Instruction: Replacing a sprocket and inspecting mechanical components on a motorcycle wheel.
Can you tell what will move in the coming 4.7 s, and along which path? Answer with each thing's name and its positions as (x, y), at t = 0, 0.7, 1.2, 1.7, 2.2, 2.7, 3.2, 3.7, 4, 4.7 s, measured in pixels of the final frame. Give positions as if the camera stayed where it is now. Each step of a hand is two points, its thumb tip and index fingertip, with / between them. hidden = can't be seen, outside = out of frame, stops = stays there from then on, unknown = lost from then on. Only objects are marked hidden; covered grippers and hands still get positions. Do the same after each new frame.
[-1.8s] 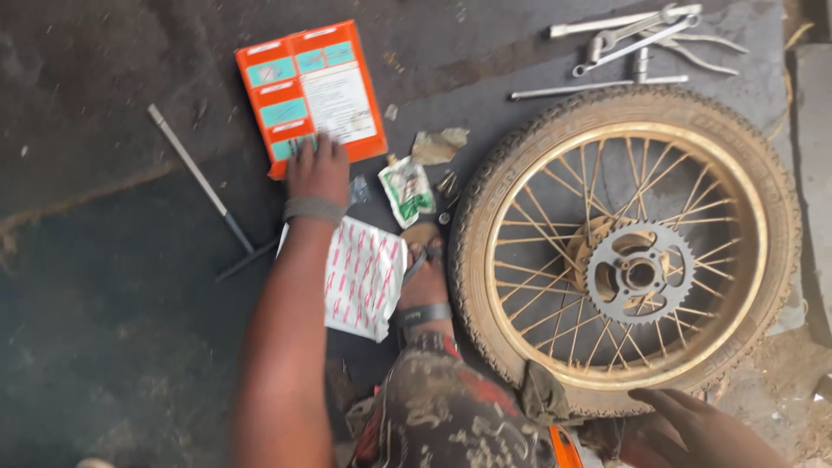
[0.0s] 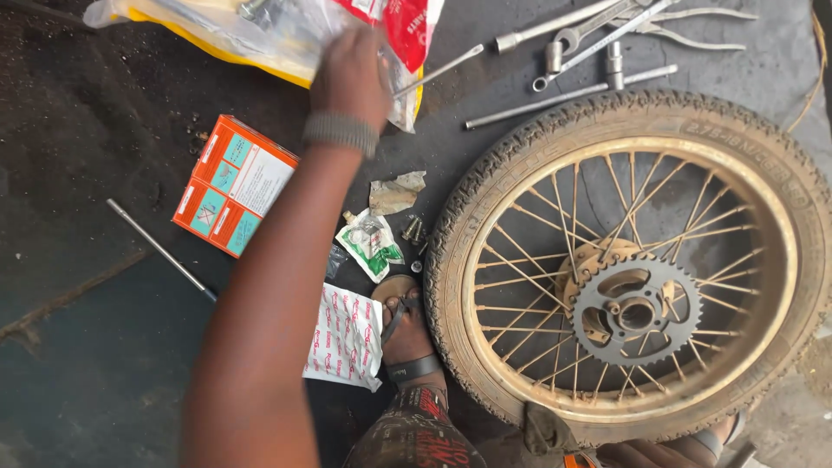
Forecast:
steel ball bearing: hidden (369, 292) outside outside outside outside outside outside outside outside
small clear plastic bearing wrapper: hidden (384, 264) outside outside outside outside outside outside outside outside
left hand: (386, 66)/(382, 52) (400, 302)/(391, 231) outside outside outside outside outside outside outside outside

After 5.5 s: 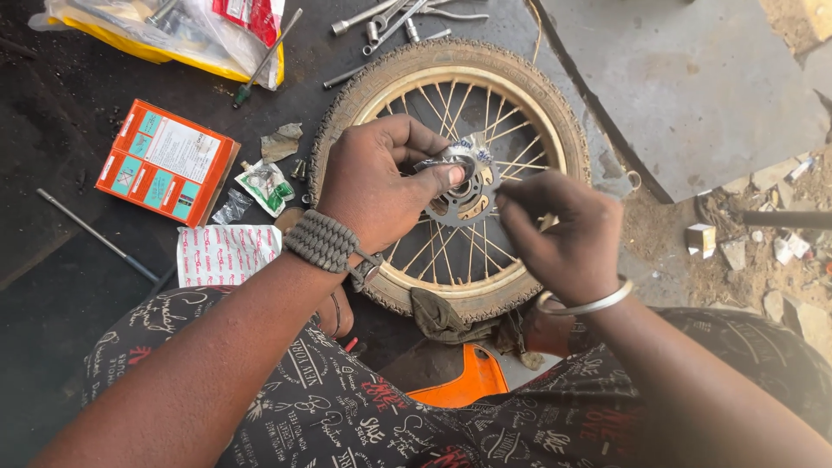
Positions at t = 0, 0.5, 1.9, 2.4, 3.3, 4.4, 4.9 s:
steel ball bearing: (452, 172) (459, 173) (477, 184) (489, 209) (477, 214) (470, 225) (477, 236)
small clear plastic bearing wrapper: (465, 155) (468, 157) (484, 178) (455, 222) (279, 115) stops
left hand: (459, 173)/(447, 157) (455, 179)/(447, 161) (458, 196)/(464, 167) (480, 207)/(472, 203) (462, 211)/(484, 190) (463, 237)/(485, 209) (474, 250)/(493, 211)
right hand: (505, 196)/(506, 192) (487, 206)/(493, 211) (513, 232)/(503, 212) (496, 228)/(482, 190) (478, 243)/(488, 194) (500, 238)/(494, 228) (487, 267)/(479, 252)

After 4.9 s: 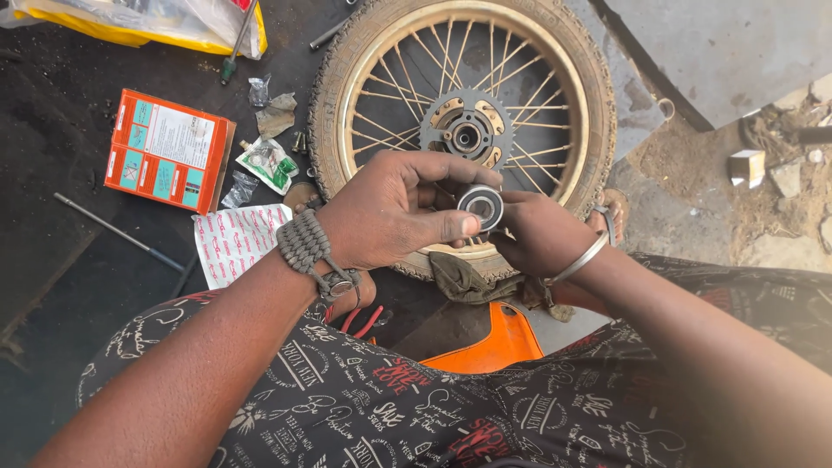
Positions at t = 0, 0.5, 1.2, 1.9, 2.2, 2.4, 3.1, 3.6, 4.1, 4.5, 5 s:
steel ball bearing: (480, 208) (468, 190) (516, 197) (468, 133) (494, 156) (461, 133) (486, 185) (502, 142) (490, 139) (481, 136) (471, 133)
left hand: (472, 229)/(493, 181) (465, 203)/(478, 158) (458, 224)/(539, 138) (435, 198)/(414, 55) (458, 233)/(459, 79) (432, 208)/(412, 62) (449, 215)/(471, 126) (393, 118)/(385, 81) (385, 120)/(373, 89) (401, 135)/(388, 103) (418, 162)/(404, 131)
right hand: (495, 237)/(487, 221) (475, 221)/(475, 161) (543, 174)/(495, 195) (462, 301)/(494, 283) (482, 250)/(501, 220) (447, 314)/(475, 283) (482, 205)/(497, 156) (496, 155)/(495, 123) (464, 150)/(464, 135) (448, 132)/(446, 115) (473, 142)/(468, 112)

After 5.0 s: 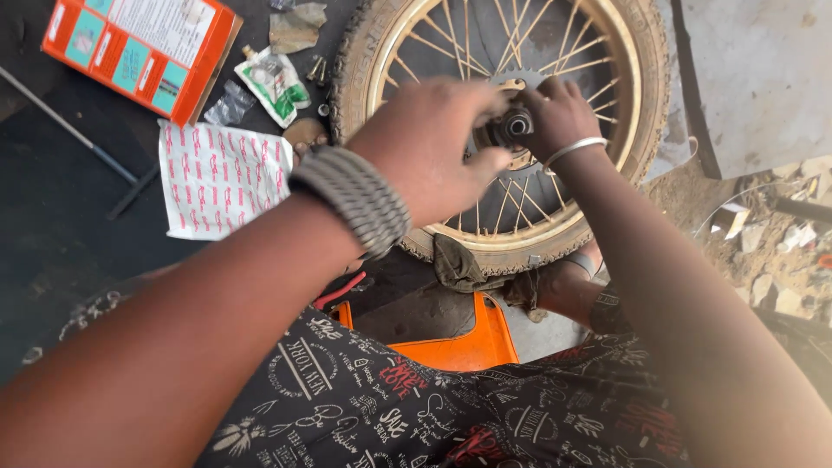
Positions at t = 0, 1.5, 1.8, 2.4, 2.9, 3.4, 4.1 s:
steel ball bearing: (517, 125) (516, 135) (514, 137) (511, 134) (516, 136) (511, 136) (525, 145)
left hand: (499, 163)/(486, 118) (499, 138)/(458, 104) (502, 152)/(456, 103) (504, 150)/(445, 110) (508, 147)/(452, 122) (499, 151)/(450, 129) (505, 149)/(454, 112)
right hand: (518, 136)/(522, 100) (509, 141)/(553, 125) (505, 152)/(561, 116) (503, 153)/(551, 121) (503, 153)/(547, 125) (499, 155)/(538, 135) (535, 156)/(588, 124)

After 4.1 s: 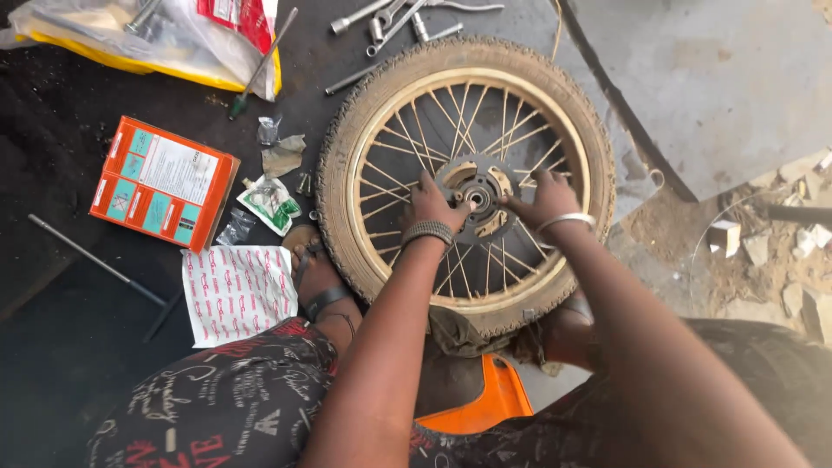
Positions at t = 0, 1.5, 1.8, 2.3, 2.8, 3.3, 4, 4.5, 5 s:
steel ball bearing: (477, 198) (467, 183) (467, 183) (467, 183) (467, 183) (467, 183) (467, 183) (467, 183) hidden
steel hammer: hidden hidden hidden hidden hidden hidden (569, 364) (559, 355) outside
steel punch rod: hidden hidden hidden hidden hidden hidden (568, 309) (556, 310) (720, 177)
left hand: (470, 200)/(422, 176) (387, 172)/(388, 177) (379, 176)/(382, 184) (277, 190)/(285, 200) (326, 181)/(325, 180) (365, 184)/(349, 197) (347, 240)/(338, 228) (408, 255)/(393, 233) (804, 122)/(740, 114)
right hand: (498, 202)/(540, 166) (552, 363)/(528, 307) (540, 341)/(515, 289) (545, 343)/(518, 295) (523, 327)/(497, 279) (560, 360)/(550, 290) (573, 407)/(589, 401) (549, 350)/(548, 355) (746, 377)/(763, 313)

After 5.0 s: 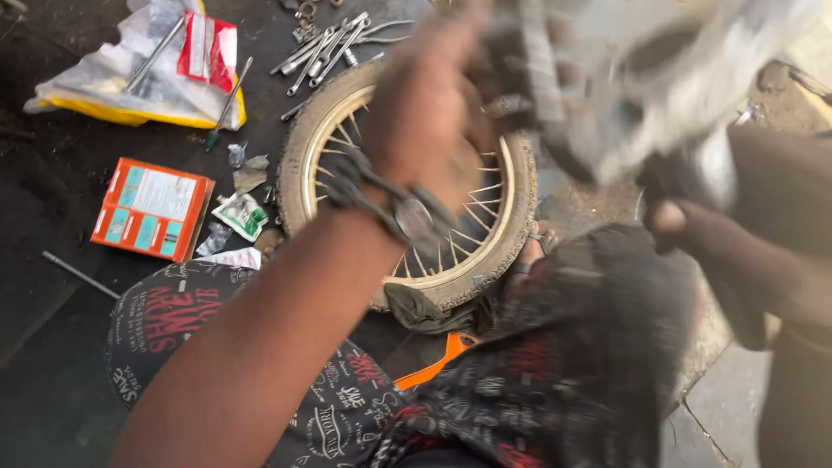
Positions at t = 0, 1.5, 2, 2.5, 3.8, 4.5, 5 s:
steel hammer: (689, 117) (507, 143) (477, 149) (476, 154) (462, 147) (450, 158) (497, 136)
steel punch rod: (539, 65) (448, 167) hidden hidden hidden hidden (425, 169)
left hand: outside/(513, 14) (468, 164)/(456, 175) (459, 165)/(458, 165) (461, 169)/(468, 162) (453, 174)/(463, 161) (454, 194)/(463, 178) (456, 161)/(436, 183)
right hand: (647, 231)/(658, 189) (503, 180)/(501, 150) (485, 187)/(496, 173) (484, 185)/(483, 157) (480, 183)/(479, 155) (476, 190)/(475, 163) (495, 174)/(497, 144)

